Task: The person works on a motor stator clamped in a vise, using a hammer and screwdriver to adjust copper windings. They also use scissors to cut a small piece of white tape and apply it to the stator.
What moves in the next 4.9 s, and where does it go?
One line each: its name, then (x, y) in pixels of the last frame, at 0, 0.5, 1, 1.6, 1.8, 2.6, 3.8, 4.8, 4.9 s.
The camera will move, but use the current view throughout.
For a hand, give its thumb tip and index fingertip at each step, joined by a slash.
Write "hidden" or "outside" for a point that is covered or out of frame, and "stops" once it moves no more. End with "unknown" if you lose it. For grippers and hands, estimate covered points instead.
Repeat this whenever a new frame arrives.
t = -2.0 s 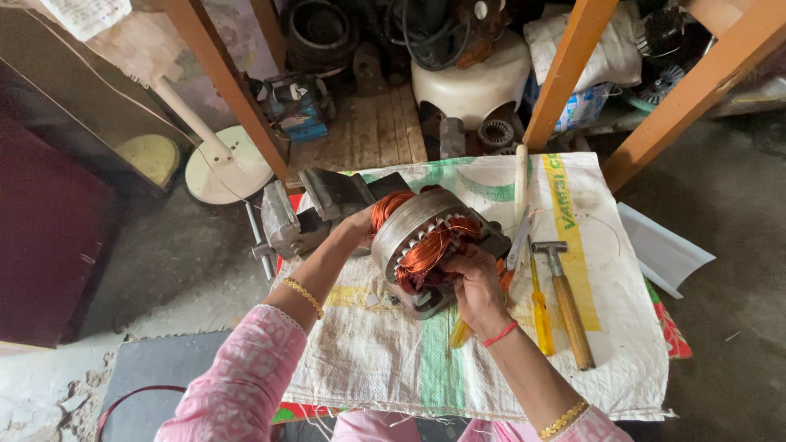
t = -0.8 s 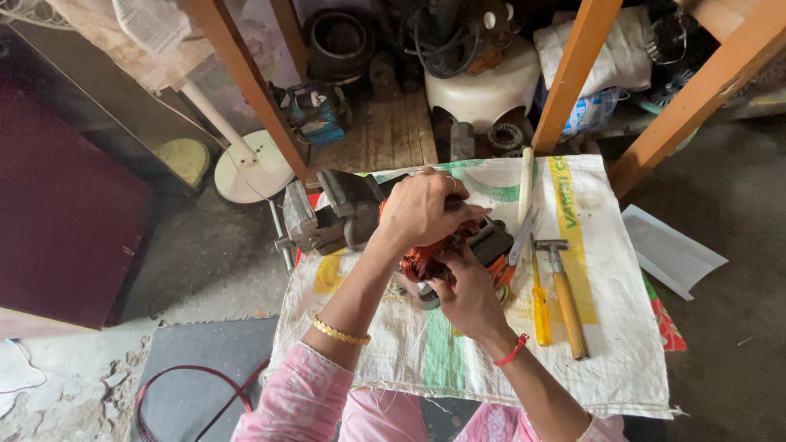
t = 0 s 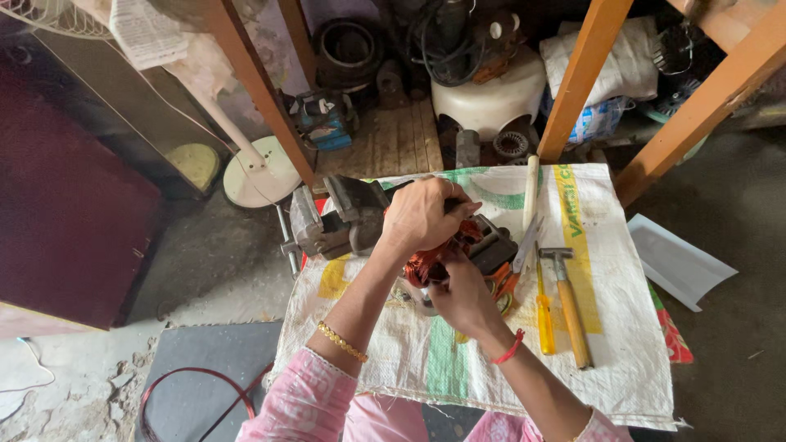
left hand: (477, 209)/(463, 206) (478, 213)/(463, 208) (470, 211)/(462, 208) (472, 213)/(460, 209) (472, 213)/(460, 208) (404, 170)/(410, 202) (405, 195)/(413, 212) (429, 173)/(414, 204) (431, 178)/(417, 208)
right hand: (438, 285)/(434, 261) (420, 285)/(416, 279) (415, 304)/(419, 270) (431, 309)/(446, 252) (447, 326)/(471, 264) (466, 266)/(487, 229) (453, 279)/(460, 264) (461, 197)/(435, 195) (457, 199)/(436, 198)

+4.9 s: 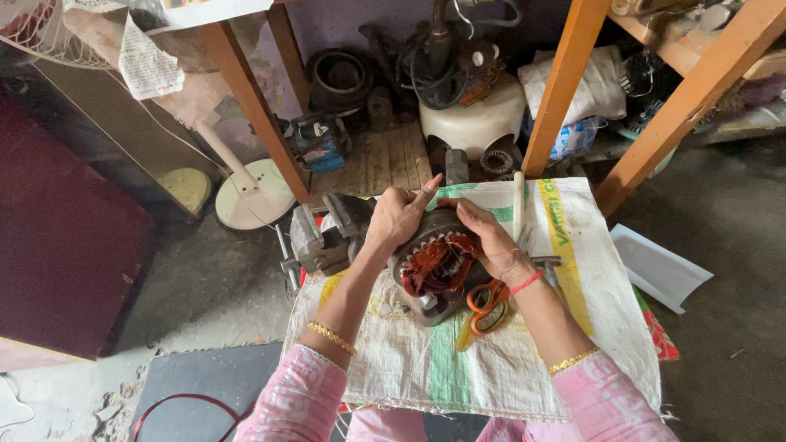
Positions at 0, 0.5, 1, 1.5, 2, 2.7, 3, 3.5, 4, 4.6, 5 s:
left hand: (433, 186)/(418, 216) (464, 196)/(451, 205) (446, 160)/(457, 179) (397, 278)/(381, 260) (437, 272)/(380, 236) (405, 218)/(412, 218) (404, 214)/(413, 217) (402, 218)/(411, 213) stops
right hand: (458, 204)/(438, 205) (452, 226)/(460, 231) (452, 235)/(464, 234) (425, 258)/(449, 246) (444, 257)/(444, 251) (471, 297)/(473, 277) (440, 305)/(440, 275) (444, 296)/(438, 286) (440, 293)/(437, 283) (437, 292)/(440, 277) (429, 293)/(433, 286)

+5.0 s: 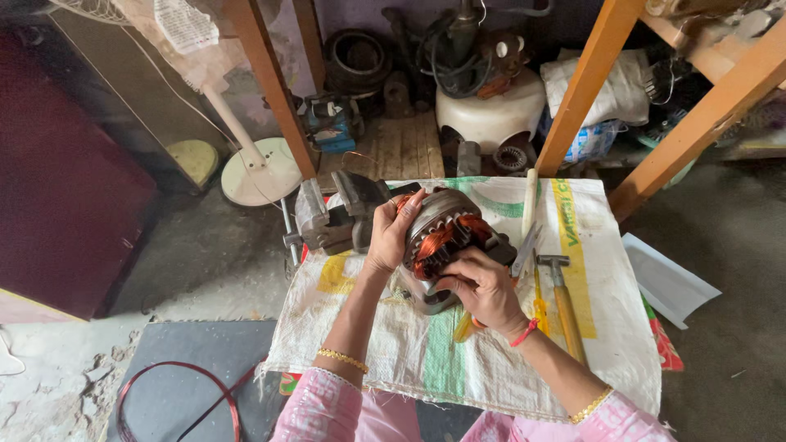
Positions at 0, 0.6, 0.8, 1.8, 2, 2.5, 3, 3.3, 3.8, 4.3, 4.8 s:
left hand: (415, 202)/(425, 196) (417, 201)/(428, 198) (417, 200)/(428, 198) (403, 211)/(416, 202) (402, 213)/(416, 209) (397, 214)/(407, 202) (405, 227)/(407, 208) (408, 226)/(409, 206) (393, 217)/(404, 211) (415, 231)/(412, 217) (422, 226)/(420, 203)
right hand: (438, 283)/(443, 276) (434, 280)/(436, 265) (434, 277)/(433, 267) (433, 270)/(435, 261) (433, 269)/(434, 263) (438, 279)/(438, 261) (428, 280)/(444, 255) (417, 276)/(437, 262) (441, 299)/(453, 267) (466, 293)/(455, 275) (468, 275)/(470, 278)

